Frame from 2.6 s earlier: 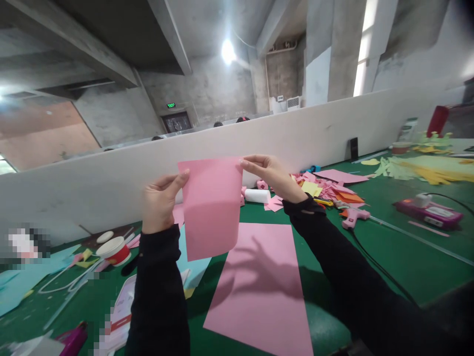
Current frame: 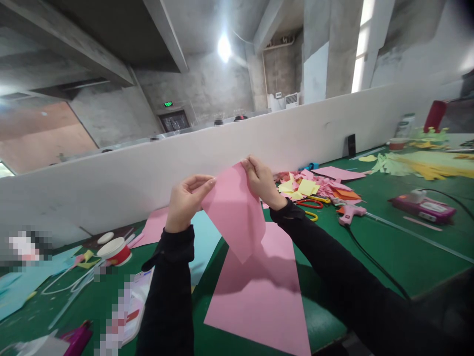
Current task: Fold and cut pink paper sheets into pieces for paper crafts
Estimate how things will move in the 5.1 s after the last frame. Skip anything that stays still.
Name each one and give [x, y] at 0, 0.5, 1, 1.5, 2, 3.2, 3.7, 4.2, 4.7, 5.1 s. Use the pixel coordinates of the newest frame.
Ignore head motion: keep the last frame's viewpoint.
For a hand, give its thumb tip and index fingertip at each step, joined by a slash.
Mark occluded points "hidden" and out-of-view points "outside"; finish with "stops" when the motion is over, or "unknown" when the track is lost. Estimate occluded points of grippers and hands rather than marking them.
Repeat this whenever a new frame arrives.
folded pink paper sheet: [236, 210] [234, 206] [233, 224] [216, 214] [215, 207] [205, 172] [235, 204] [234, 209] [240, 216] [239, 213]
left hand: [217, 182]/[214, 182] [207, 180]/[204, 182] [217, 186]/[215, 190] [188, 184]/[184, 186] [188, 184]/[182, 188] [165, 179]/[161, 183] [190, 177]/[187, 172] [223, 189]/[224, 187] [226, 191]/[222, 198] [227, 192]/[224, 197]
right hand: [243, 159]/[250, 173] [237, 167]/[235, 176] [223, 189]/[229, 196] [235, 186]/[242, 192] [245, 175]/[253, 182] [230, 175]/[235, 177] [231, 179]/[231, 181] [228, 181]/[228, 185] [224, 184]/[224, 186] [225, 182]/[224, 186]

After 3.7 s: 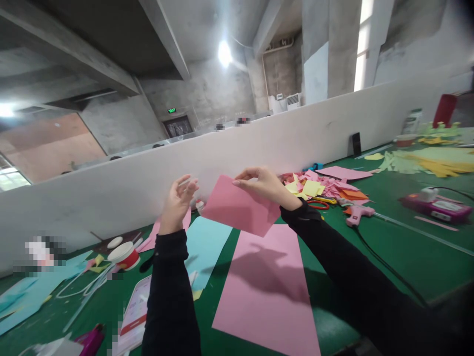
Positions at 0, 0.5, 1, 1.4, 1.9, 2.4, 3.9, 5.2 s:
folded pink paper sheet: [240, 207] [239, 212] [246, 219] [245, 216] [244, 218] [247, 205] [235, 204] [227, 208]
left hand: [195, 181]/[192, 177] [228, 192]/[229, 190] [231, 194]/[227, 201] [232, 195]/[229, 200] [232, 195]/[227, 203] [226, 197]/[223, 199] [203, 181]/[203, 182] [207, 186]/[208, 185]
right hand: [236, 182]/[235, 184] [232, 185]/[233, 188] [229, 187]/[229, 190] [230, 186]/[229, 189] [230, 186]/[230, 191] [247, 165]/[246, 172] [247, 166]/[246, 172] [240, 168]/[241, 174]

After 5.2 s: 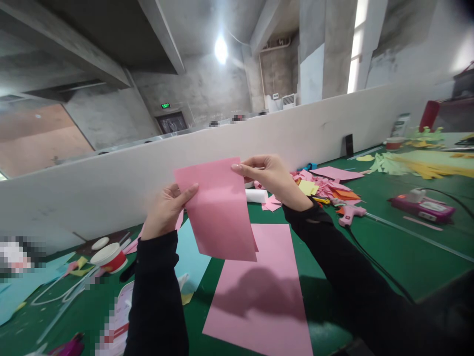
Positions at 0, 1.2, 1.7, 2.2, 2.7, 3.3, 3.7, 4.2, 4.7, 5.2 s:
left hand: [198, 185]/[200, 184] [195, 181]/[196, 186] [190, 179]/[194, 182] [189, 176]/[187, 184] [188, 176]/[192, 186] [184, 180]/[180, 182] [184, 178]/[182, 184] [183, 178]/[181, 180] [182, 176]/[180, 179] [215, 182]/[214, 185]
right hand: [234, 167]/[235, 173] [236, 164]/[238, 171] [234, 168]/[237, 175] [232, 170]/[237, 176] [234, 170]/[238, 177] [230, 175]/[234, 181] [231, 175]/[235, 182] [233, 175]/[237, 181] [232, 174]/[236, 181] [225, 179]/[224, 170]

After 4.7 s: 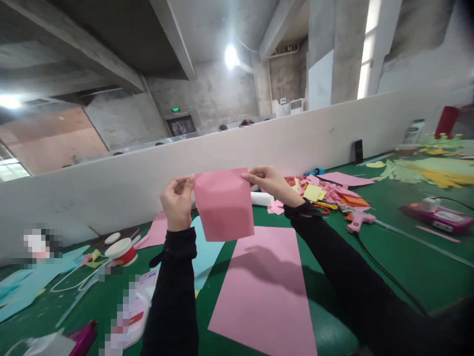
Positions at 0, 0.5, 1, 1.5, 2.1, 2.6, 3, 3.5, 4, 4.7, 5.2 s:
folded pink paper sheet: [224, 204] [232, 213] [244, 221] [254, 207] [264, 188] [239, 212] [237, 224] [233, 226] [232, 230] [228, 226] [234, 219]
left hand: [195, 176]/[192, 179] [226, 182]/[224, 185] [237, 188]/[238, 195] [235, 193]/[234, 202] [219, 189]/[218, 187] [232, 196]/[231, 205] [229, 193]/[229, 204] [221, 199]/[220, 209] [226, 200]/[230, 205] [219, 201]/[221, 209] [223, 198]/[223, 204]
right hand: [242, 175]/[245, 182] [235, 180]/[234, 171] [240, 177]/[240, 180] [257, 162]/[258, 169] [271, 158]/[272, 164] [248, 172]/[245, 165] [235, 191]/[234, 193] [257, 177]/[254, 179] [232, 195]/[234, 196] [251, 179]/[250, 180] [237, 191]/[235, 194]

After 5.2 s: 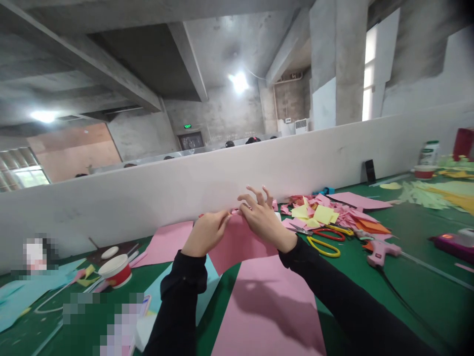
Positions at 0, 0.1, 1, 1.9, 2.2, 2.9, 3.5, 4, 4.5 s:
folded pink paper sheet: [240, 241] [243, 241] [236, 240] [235, 237] [237, 235] [239, 237] [240, 241] [251, 231] [244, 243]
left hand: [228, 216]/[229, 224] [226, 216]/[225, 223] [233, 215]/[231, 224] [227, 217]/[228, 222] [227, 217]/[229, 221] [235, 219]/[236, 220] [235, 218]/[236, 223] [211, 218]/[209, 226] [219, 248]/[228, 250]
right hand: [244, 210]/[242, 213] [247, 206]/[247, 209] [242, 211]/[242, 212] [266, 203]/[261, 207] [269, 200]/[264, 204] [245, 219]/[245, 226] [249, 217]/[244, 223] [258, 207]/[255, 212] [265, 234]/[265, 239]

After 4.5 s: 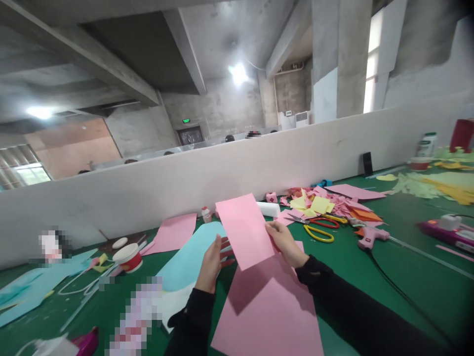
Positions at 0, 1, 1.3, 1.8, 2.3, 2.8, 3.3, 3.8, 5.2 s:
folded pink paper sheet: [245, 230] [246, 250] [245, 256] [250, 252] [251, 238] [254, 231] [253, 239] [251, 250] [262, 250]
left hand: [222, 234]/[231, 237] [235, 244]/[235, 249] [237, 244]/[235, 253] [240, 245]/[236, 255] [222, 248]/[214, 241] [244, 245]/[235, 236] [252, 248]/[244, 235] [247, 249]/[243, 244] [160, 274]/[159, 269]

